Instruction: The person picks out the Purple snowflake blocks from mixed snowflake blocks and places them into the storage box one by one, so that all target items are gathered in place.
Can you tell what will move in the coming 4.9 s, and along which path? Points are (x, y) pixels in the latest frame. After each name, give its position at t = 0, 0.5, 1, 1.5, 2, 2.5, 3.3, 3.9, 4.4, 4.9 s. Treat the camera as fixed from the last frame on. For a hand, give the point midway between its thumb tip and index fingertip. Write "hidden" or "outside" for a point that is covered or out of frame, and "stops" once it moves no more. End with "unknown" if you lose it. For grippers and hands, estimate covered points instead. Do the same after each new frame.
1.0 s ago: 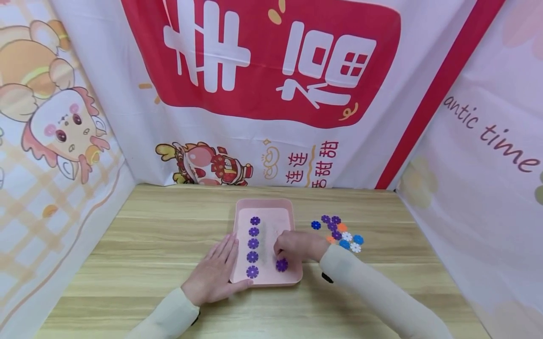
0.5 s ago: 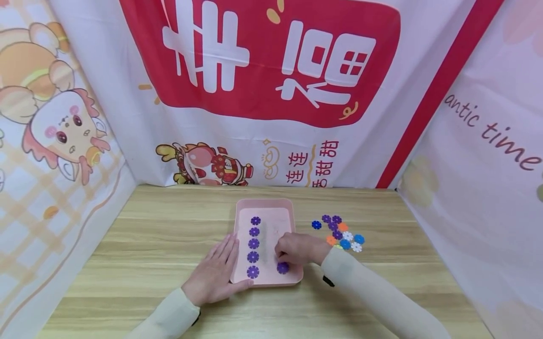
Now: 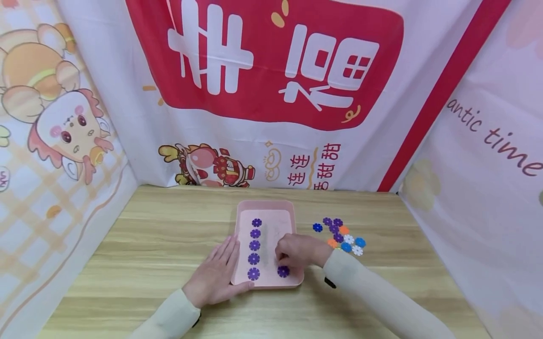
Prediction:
purple snowflake block: (327, 221) (327, 221) (327, 221) (327, 221) (327, 221) (329, 223) (326, 223) (307, 223) (285, 237) (284, 252)
right hand: (274, 264) (289, 243) (312, 219) (320, 221) (320, 224) (321, 223) (324, 221) (304, 221) (280, 233) (279, 247)

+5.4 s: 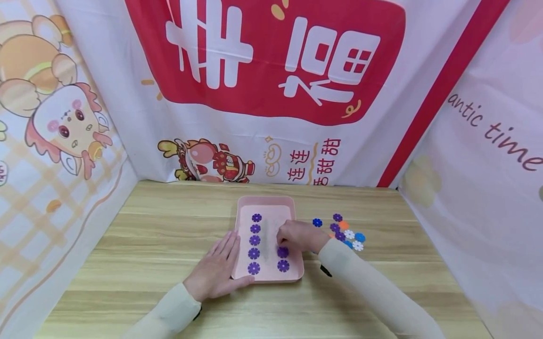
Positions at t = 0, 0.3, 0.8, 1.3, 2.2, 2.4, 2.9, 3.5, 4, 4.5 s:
purple snowflake block: (334, 227) (334, 227) (334, 227) (334, 227) (335, 226) (335, 226) (336, 226) (320, 220) (296, 219) hidden
right hand: (275, 247) (277, 237) (303, 218) (326, 222) (326, 228) (326, 227) (329, 225) (318, 217) (294, 216) unknown

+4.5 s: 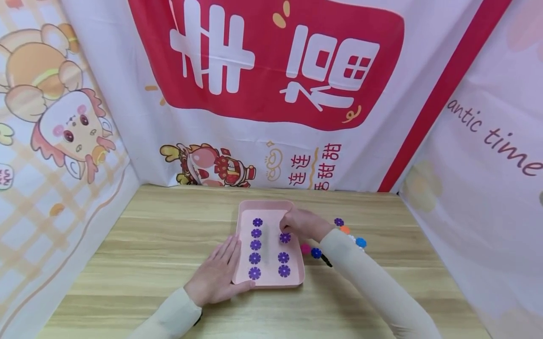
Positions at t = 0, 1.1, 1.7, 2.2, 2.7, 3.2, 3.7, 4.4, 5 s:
purple snowflake block: (341, 240) (341, 240) (341, 240) (341, 240) (341, 240) (340, 239) (341, 235) (319, 216) (285, 222)

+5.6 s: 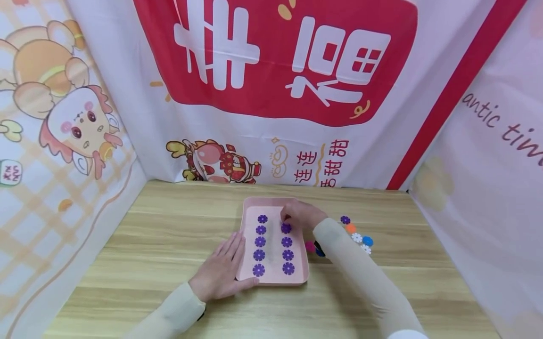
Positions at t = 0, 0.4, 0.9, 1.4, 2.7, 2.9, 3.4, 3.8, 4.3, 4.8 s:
purple snowflake block: (345, 220) (345, 220) (345, 220) (345, 220) (345, 220) (345, 218) (329, 211) (307, 208) (290, 212) hidden
right hand: (279, 223) (278, 222) (301, 210) (336, 209) (339, 222) (339, 218) (326, 209) (305, 206) (286, 209) unknown

